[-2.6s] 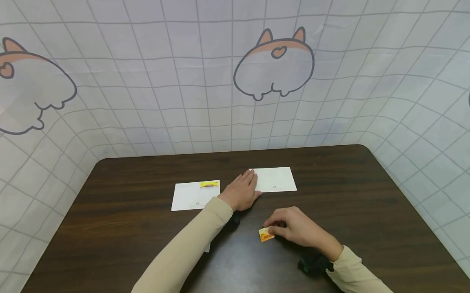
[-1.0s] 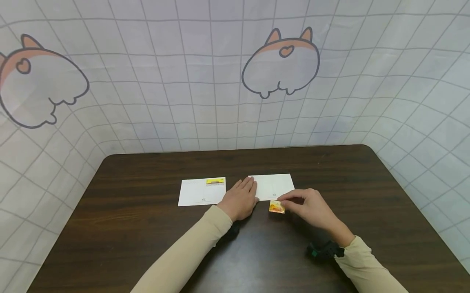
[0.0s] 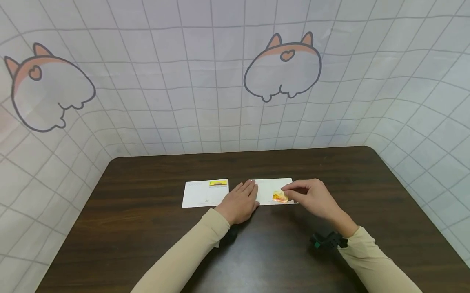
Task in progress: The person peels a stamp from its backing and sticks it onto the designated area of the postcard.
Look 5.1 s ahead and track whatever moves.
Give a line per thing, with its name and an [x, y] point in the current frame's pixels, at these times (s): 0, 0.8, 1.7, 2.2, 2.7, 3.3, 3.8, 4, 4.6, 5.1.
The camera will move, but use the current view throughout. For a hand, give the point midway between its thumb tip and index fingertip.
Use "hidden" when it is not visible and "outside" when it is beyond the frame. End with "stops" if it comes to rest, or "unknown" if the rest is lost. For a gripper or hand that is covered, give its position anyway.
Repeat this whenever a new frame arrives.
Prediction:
left hand: [257, 193] [260, 186] [267, 189] [270, 192] stops

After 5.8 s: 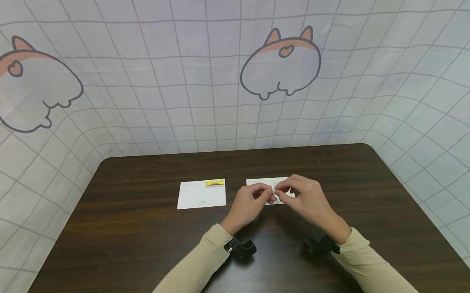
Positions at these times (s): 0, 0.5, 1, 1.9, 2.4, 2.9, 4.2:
right hand: [274, 190] [274, 190] [274, 190] [279, 184] [283, 180] [286, 180] unknown

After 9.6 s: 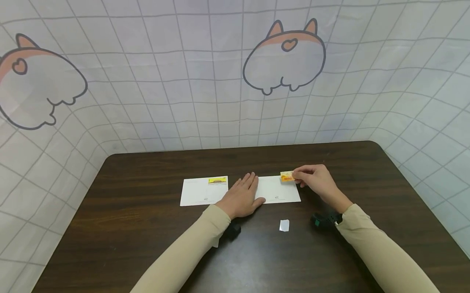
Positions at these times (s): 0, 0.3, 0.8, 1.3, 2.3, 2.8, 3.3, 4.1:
right hand: [290, 173] [290, 175] [289, 175] [288, 176] [289, 177] [289, 178] [290, 174] [280, 180]

